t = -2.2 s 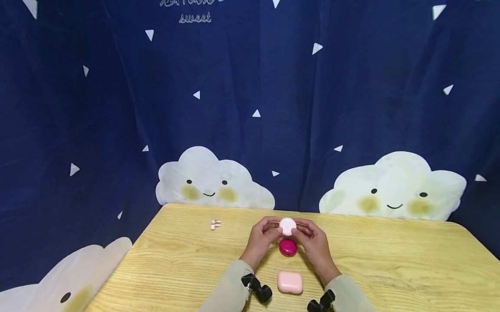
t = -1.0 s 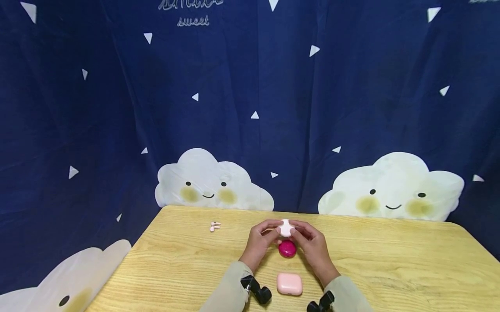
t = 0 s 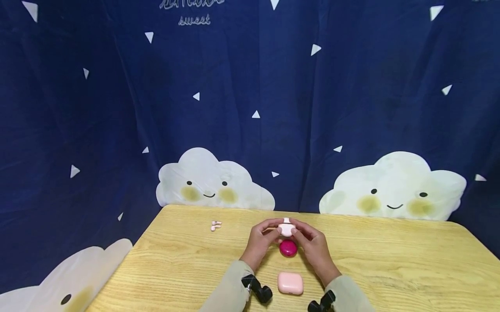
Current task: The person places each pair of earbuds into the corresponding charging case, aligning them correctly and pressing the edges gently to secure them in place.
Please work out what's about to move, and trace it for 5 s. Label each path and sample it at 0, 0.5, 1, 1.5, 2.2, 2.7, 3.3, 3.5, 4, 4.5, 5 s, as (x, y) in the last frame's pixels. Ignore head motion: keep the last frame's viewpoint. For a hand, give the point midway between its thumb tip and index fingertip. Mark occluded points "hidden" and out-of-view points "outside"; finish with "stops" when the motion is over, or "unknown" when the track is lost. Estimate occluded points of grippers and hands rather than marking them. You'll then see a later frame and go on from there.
left hand: (285, 225) (285, 225) (285, 224) (285, 224) (283, 223) (283, 222) (284, 222) (284, 223) (263, 215) (223, 212) (207, 218)

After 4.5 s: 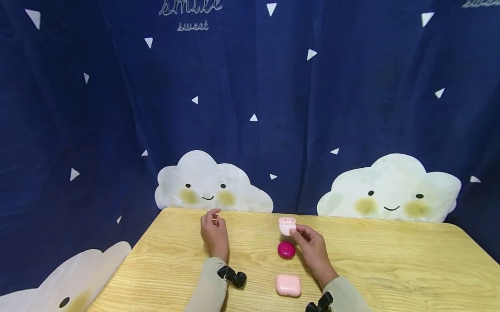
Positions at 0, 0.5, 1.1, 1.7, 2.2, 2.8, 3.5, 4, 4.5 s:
pale pink earbud: (211, 230) (211, 230) (211, 230) (212, 229) (212, 228) (217, 215) (260, 217) (265, 220) (272, 221)
left hand: (221, 214) (206, 221) (215, 228) (216, 229) (216, 229) (219, 216) (263, 216) (268, 218) (272, 219)

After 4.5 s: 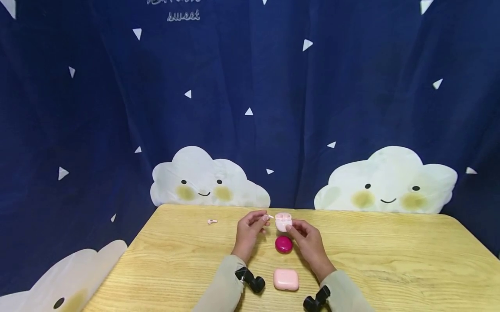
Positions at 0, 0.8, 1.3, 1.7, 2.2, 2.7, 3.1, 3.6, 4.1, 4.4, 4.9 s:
pale pink earbud: (269, 217) (274, 219) (275, 219) (276, 220) (277, 220) (278, 221) (279, 221) (279, 221) (279, 221) hidden hidden
left hand: (269, 214) (274, 219) (276, 219) (276, 219) (277, 220) (277, 220) (279, 220) (279, 220) (278, 220) (259, 215) (211, 208)

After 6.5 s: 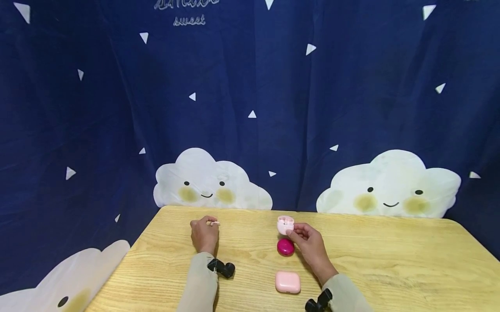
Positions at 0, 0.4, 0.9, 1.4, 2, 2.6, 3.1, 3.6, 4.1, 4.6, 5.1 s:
pale pink earbud: (214, 223) (226, 212) (254, 217) (269, 219) (270, 217) (270, 215) (275, 215) (280, 219) (281, 220) (283, 223) (284, 223)
left hand: (218, 222) (231, 212) (258, 216) (274, 218) (273, 215) (274, 216) (277, 215) (282, 219) (283, 220) stops

